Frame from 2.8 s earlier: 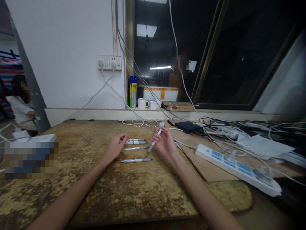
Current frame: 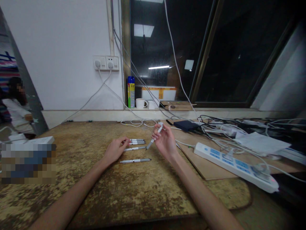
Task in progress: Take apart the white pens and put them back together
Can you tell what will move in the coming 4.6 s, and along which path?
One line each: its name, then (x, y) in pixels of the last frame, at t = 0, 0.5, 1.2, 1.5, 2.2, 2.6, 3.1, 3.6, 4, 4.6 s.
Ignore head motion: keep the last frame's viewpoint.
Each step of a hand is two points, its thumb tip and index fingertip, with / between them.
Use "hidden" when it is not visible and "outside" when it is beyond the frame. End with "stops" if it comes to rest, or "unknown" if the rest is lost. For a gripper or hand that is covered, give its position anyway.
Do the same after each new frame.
white pen with grey grip: (154, 139) (154, 139) (154, 139) (155, 138) (139, 146) (134, 149) (134, 158) stops
white pen with grey grip: (134, 149) (134, 149) (134, 149) (134, 149) (134, 149) (134, 149) (134, 149) (134, 149) (134, 148) (135, 143)
left hand: (130, 141)/(131, 144) (130, 140)/(131, 144) (130, 141)/(131, 146) (130, 140)/(133, 144) (138, 143)/(138, 143) (129, 150)/(130, 149) (128, 160)/(129, 159) (130, 146)/(131, 147) (134, 149)/(133, 149) (134, 143)/(135, 143)
right hand: (163, 125)/(158, 126) (162, 126)/(158, 126) (162, 126)/(157, 126) (163, 125)/(159, 126) (138, 146)/(137, 145) (143, 147)/(142, 150) (142, 157)/(142, 159) (145, 152)/(142, 155) (148, 147)/(145, 146) (144, 145)/(143, 146)

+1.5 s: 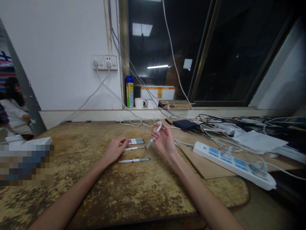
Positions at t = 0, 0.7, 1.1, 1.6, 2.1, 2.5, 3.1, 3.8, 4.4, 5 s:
white pen with grey grip: (153, 137) (138, 145) (133, 149) (133, 158) stops
left hand: (129, 140)/(132, 144) (136, 143)/(137, 143) (128, 150)/(129, 149) (127, 160)/(128, 159) (128, 146)/(129, 147) (133, 149)/(132, 149) (133, 143)/(134, 143) (133, 142)/(132, 149) (134, 143)/(130, 149) (132, 143)/(133, 144)
right hand: (162, 124)/(157, 126) (137, 146)/(136, 145) (142, 147)/(141, 150) (141, 156)/(141, 159) (144, 151)/(141, 155) (147, 147)/(144, 146) (143, 145)/(142, 145) (149, 145)/(144, 145) (148, 144)/(142, 144) (141, 143)/(141, 144)

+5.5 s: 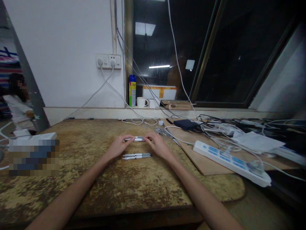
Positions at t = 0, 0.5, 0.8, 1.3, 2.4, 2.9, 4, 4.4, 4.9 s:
white pen with grey grip: (137, 139) (136, 139) (136, 139) (136, 139) (131, 134) (134, 135) (128, 139) stops
thin pen ink refill: hidden hidden hidden hidden (139, 134) (143, 135) (145, 127) (143, 127) (143, 129)
grey pen grip section: hidden hidden hidden hidden (156, 130) (150, 138) (155, 131) stops
left hand: (135, 139)/(137, 140) (135, 139)/(137, 140) (135, 139)/(137, 140) (135, 139)/(137, 140) (130, 135)/(132, 138) (134, 135)/(135, 138) (130, 139)/(131, 140) stops
right hand: (144, 139)/(143, 141) (142, 142)/(141, 139) (142, 141)/(141, 139) (143, 138)/(142, 137) (156, 128)/(154, 128) (149, 130)/(147, 137) (155, 128)/(153, 128) stops

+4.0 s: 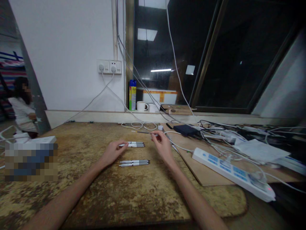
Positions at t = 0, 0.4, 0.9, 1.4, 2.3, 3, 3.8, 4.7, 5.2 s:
white pen with grey grip: (126, 145) (126, 143) (128, 144) (128, 145) (127, 144) (127, 144) (126, 139) (129, 142) (130, 144)
thin pen ink refill: (143, 133) (142, 133) (142, 135) (140, 137) (140, 138) (144, 133) (144, 135) (140, 142) (140, 143)
grey pen grip section: (153, 138) (155, 136) (154, 137) (153, 139) (152, 139) (152, 139) (153, 143) (146, 147) (145, 148)
left hand: (128, 145)/(130, 146) (128, 145)/(130, 145) (128, 146)/(131, 145) (129, 146)/(131, 145) (129, 145)/(131, 144) (129, 145)/(130, 144) (126, 139)/(127, 139) (129, 143)/(130, 143) (130, 145)/(132, 144)
right hand: (153, 135)/(151, 134) (153, 135)/(150, 134) (152, 137)/(150, 136) (152, 137)/(149, 137) (151, 137)/(148, 137) (153, 134)/(150, 136) (154, 134)/(151, 141) (145, 141)/(144, 144) (144, 142)/(143, 148)

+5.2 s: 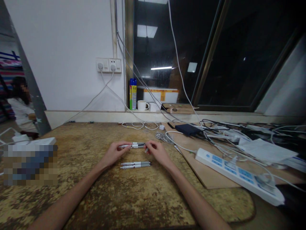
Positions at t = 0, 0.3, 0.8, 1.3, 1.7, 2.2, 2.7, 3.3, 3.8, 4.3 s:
grey pen grip section: (146, 149) (146, 149) (151, 140) (151, 140) (150, 140) (146, 143) hidden hidden hidden hidden
right hand: (146, 143)/(144, 149) (145, 142)/(143, 149) (151, 140)/(149, 139) (150, 140)/(148, 139) (150, 140)/(148, 139) (144, 144)/(143, 143) (144, 143)/(142, 144) stops

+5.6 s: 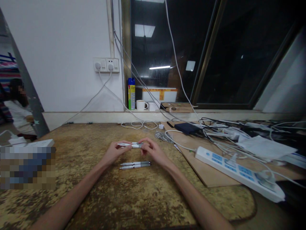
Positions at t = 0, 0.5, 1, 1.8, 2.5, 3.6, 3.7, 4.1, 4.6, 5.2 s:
white pen with grey grip: (133, 146) (134, 152) (145, 145) (156, 144) (156, 143) (157, 142) (157, 142) (146, 142) (139, 147) (134, 160)
left hand: (132, 147)/(133, 146) (137, 151)/(138, 153) (130, 143)/(134, 143) (127, 143)/(130, 145) (129, 144)/(132, 147) (129, 146)/(132, 148) (129, 145)/(132, 148) (132, 147)/(134, 143) (131, 145)/(131, 145) (126, 162)/(126, 162)
right hand: (141, 146)/(139, 145) (141, 142)/(138, 141) (150, 136)/(147, 135) (165, 130)/(163, 133) (166, 131)/(164, 132) (169, 128)/(163, 131) (168, 128)/(163, 131) (146, 140)/(145, 138) (144, 144)/(143, 149) (143, 160)/(141, 161)

